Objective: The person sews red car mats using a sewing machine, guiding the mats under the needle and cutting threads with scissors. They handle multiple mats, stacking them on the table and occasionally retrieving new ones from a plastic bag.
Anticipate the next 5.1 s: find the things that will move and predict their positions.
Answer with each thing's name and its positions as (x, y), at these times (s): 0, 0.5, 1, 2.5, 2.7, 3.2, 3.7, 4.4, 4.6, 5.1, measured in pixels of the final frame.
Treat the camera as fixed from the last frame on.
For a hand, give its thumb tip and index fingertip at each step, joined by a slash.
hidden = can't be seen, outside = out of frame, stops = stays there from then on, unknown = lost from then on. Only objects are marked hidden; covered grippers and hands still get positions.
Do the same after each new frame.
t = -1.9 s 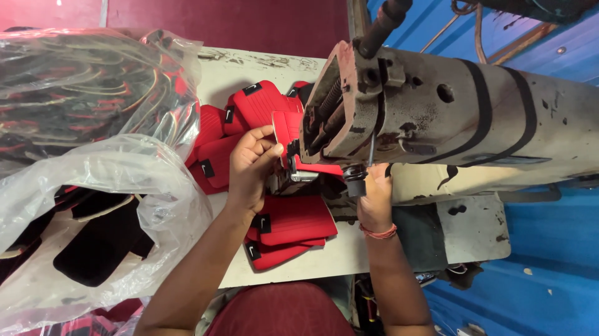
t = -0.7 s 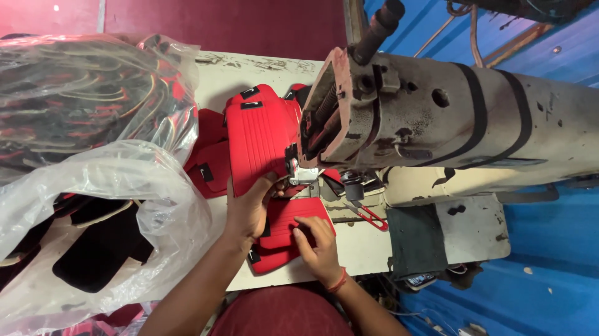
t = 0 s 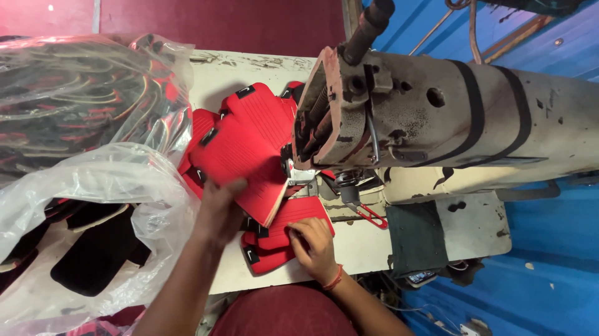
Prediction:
red ribbed mat with black logo tag: (241, 168) (243, 195) (240, 192) (237, 152) (236, 150) (229, 149) (230, 145) (230, 143) (235, 210) (331, 203)
left hand: (245, 183)/(247, 164) (257, 210)/(257, 196) (261, 209)/(259, 195) (254, 164)/(247, 147) (254, 162)/(245, 143) (249, 161)/(241, 141) (249, 157)/(243, 137) (191, 158)/(193, 129) (224, 251)/(213, 204) (281, 210)/(276, 188)
right hand: (292, 233)/(290, 225) (292, 237)/(291, 228) (292, 236)/(292, 227) (291, 233)/(289, 225) (291, 232)/(289, 225) (291, 234)/(289, 226) (292, 233)/(290, 225) (295, 235)/(294, 228) (318, 250)/(304, 236) (363, 221)/(364, 191)

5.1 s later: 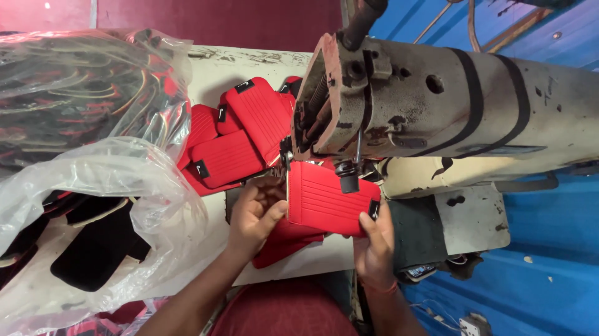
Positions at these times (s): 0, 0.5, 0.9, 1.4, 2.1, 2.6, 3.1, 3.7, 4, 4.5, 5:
red ribbed mat with black logo tag: (332, 199) (331, 206) (330, 198) (326, 185) (317, 168) (291, 141) (282, 125) (263, 139) (259, 142) (258, 145) (257, 148)
left hand: (282, 205)/(277, 183) (282, 209)/(284, 191) (284, 198)/(285, 181) (281, 182)/(277, 171) (276, 155)/(264, 157) (277, 151)/(267, 143) (281, 142)/(282, 136) (273, 169)/(270, 157) (270, 172)/(262, 159) (271, 173)/(262, 163) (268, 173)/(263, 166)
right hand: (364, 216)/(365, 187) (360, 234)/(384, 201) (361, 221)/(382, 188) (360, 200)/(377, 166) (361, 173)/(370, 146) (359, 161)/(350, 153) (344, 154)/(350, 139) (320, 204)/(322, 191) (302, 226)/(302, 214) (296, 226)/(295, 218) (296, 227)/(295, 221)

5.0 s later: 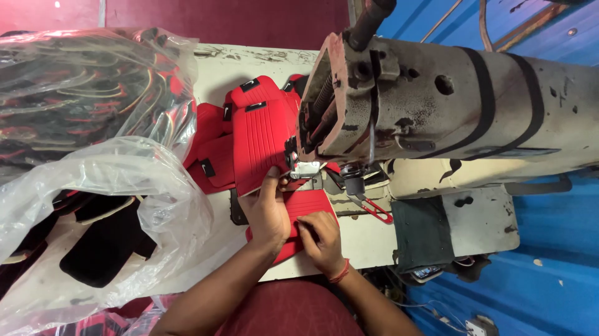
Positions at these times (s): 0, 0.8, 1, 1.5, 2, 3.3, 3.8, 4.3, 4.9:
red ribbed mat with black logo tag: (261, 146) (258, 151) (243, 181) (247, 186) (251, 186) (241, 152) (242, 144) (245, 143) (236, 117)
left hand: (273, 170)/(268, 163) (248, 161)/(255, 144) (263, 197)/(251, 171) (271, 200)/(260, 179) (275, 196)/(261, 178) (265, 157)/(253, 143) (266, 151)/(253, 136) (281, 163)/(279, 151) (261, 137)/(261, 133)
right hand: (301, 225)/(300, 219) (302, 226)/(300, 219) (302, 225)/(301, 219) (301, 225)/(300, 218) (300, 224)/(299, 219) (482, 182)/(509, 178) (514, 189)/(529, 181) unknown

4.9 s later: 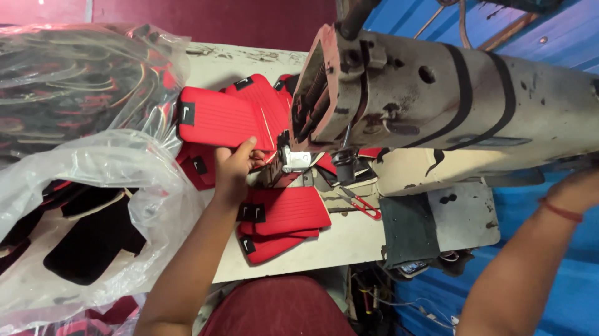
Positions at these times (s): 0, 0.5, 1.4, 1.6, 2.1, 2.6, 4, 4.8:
red ribbed mat with black logo tag: (226, 121) (236, 144) stops
red ribbed mat with black logo tag: (291, 209) (283, 215) (211, 191) (217, 151) (229, 148) (226, 139) (244, 129) (244, 123)
left hand: (251, 141)/(251, 138) (292, 237)/(289, 228) (260, 200)/(258, 194) (264, 167)/(264, 161) (265, 164)/(268, 157) (265, 159)/(270, 155) (279, 150)/(275, 138) (278, 143)/(276, 127)
right hand: outside/(593, 139) (309, 232)/(323, 197) (299, 222)/(297, 212) (298, 230)/(297, 223) (291, 243)/(291, 238) (294, 239)/(294, 234) (346, 167)/(346, 164) (320, 164)/(319, 161)

